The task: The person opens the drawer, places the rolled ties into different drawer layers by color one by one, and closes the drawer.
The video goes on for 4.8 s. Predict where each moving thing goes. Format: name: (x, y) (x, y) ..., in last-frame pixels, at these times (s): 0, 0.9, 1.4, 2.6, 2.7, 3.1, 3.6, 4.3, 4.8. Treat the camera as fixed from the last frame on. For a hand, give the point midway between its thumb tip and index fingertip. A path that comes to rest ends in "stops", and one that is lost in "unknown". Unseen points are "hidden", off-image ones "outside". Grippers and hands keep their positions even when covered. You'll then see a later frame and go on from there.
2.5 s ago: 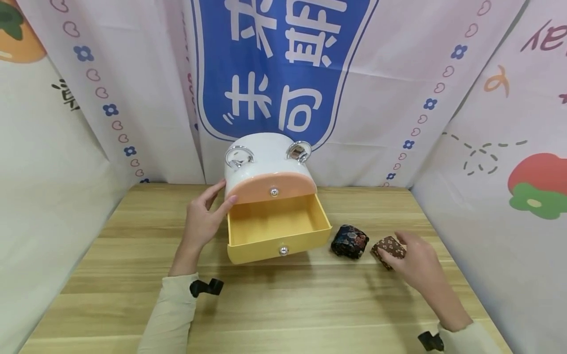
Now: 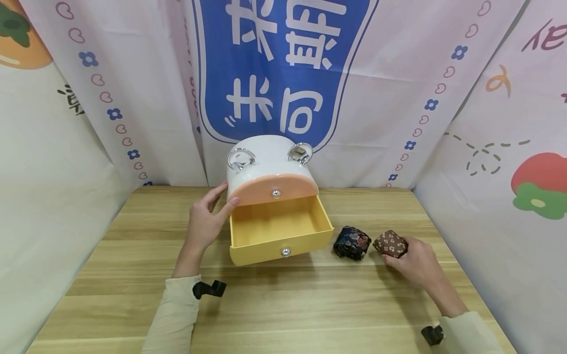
brown patterned rolled tie: (390, 244) (385, 221) (375, 213) (340, 193) (336, 194) (317, 196) (298, 203) (289, 213) (284, 218)
right hand: (383, 251) (377, 228) (368, 218) (334, 200) (329, 201) (310, 203) (290, 209) (281, 218) (275, 223)

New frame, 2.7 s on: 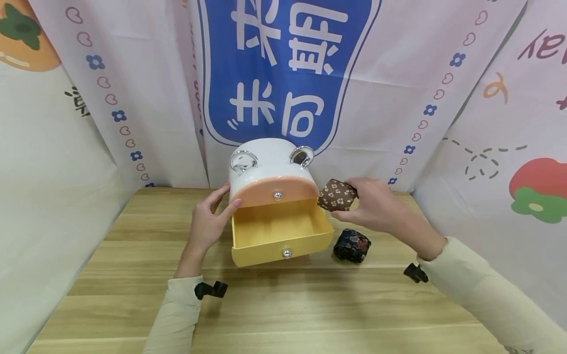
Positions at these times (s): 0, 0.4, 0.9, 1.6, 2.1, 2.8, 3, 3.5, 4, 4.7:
brown patterned rolled tie: (337, 196) (319, 197) (301, 202) (291, 212) (285, 217) (278, 222) (278, 223) stops
right hand: (330, 203) (311, 204) (292, 211) (283, 219) (277, 224) (270, 226) (271, 228) (276, 229) (284, 227) (296, 219)

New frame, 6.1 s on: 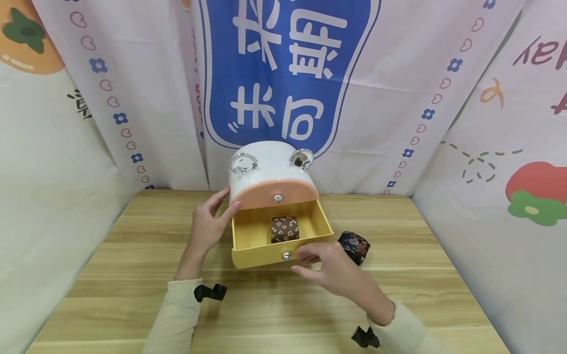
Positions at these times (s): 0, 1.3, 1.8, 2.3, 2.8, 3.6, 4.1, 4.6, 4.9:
yellow drawer: (277, 248) (277, 246) (275, 240) (274, 234) (274, 228) (273, 221) (272, 219) stops
right hand: (285, 264) (275, 260) (274, 253) (271, 246) (270, 241) (269, 232) (268, 228) stops

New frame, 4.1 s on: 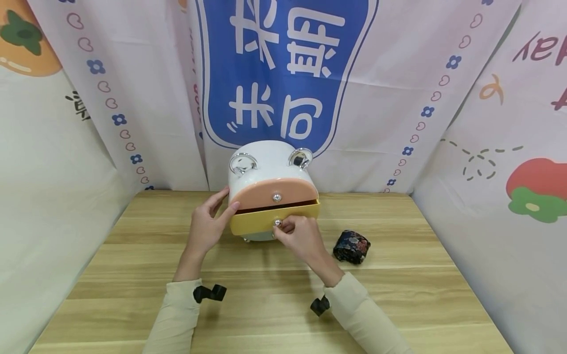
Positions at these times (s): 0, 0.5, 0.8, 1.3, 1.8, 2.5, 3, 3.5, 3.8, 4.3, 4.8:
pale green drawer: (262, 237) (262, 237) (262, 237) (262, 237) (262, 237) (262, 237) (262, 237) (267, 231) (269, 233) (271, 236) (274, 240)
right hand: (268, 227) (268, 226) (268, 225) (268, 224) (272, 232) (267, 240) (268, 244) (267, 244) (268, 245) (269, 251) (275, 261)

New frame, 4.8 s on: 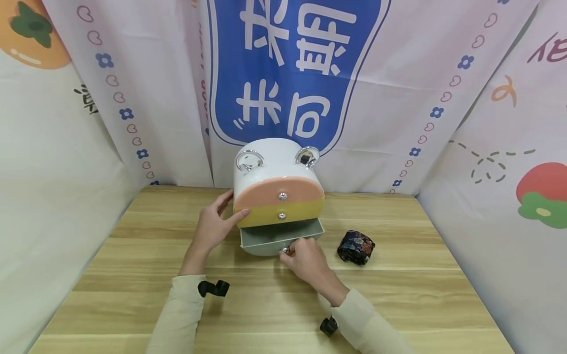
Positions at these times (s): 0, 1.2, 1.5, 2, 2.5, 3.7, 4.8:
right hand: (279, 259) (278, 272) (278, 274) (284, 278) (318, 268) (357, 248) (354, 250)

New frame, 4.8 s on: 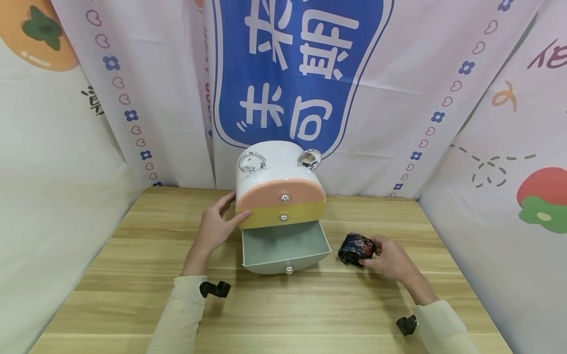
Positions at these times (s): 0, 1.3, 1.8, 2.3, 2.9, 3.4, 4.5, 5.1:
dark floral rolled tie: (357, 249) (355, 229) (343, 226) (324, 225) (306, 232) (295, 240) (282, 245) (283, 245)
right hand: (355, 253) (355, 233) (342, 228) (323, 226) (305, 231) (294, 238) (280, 245) (292, 242)

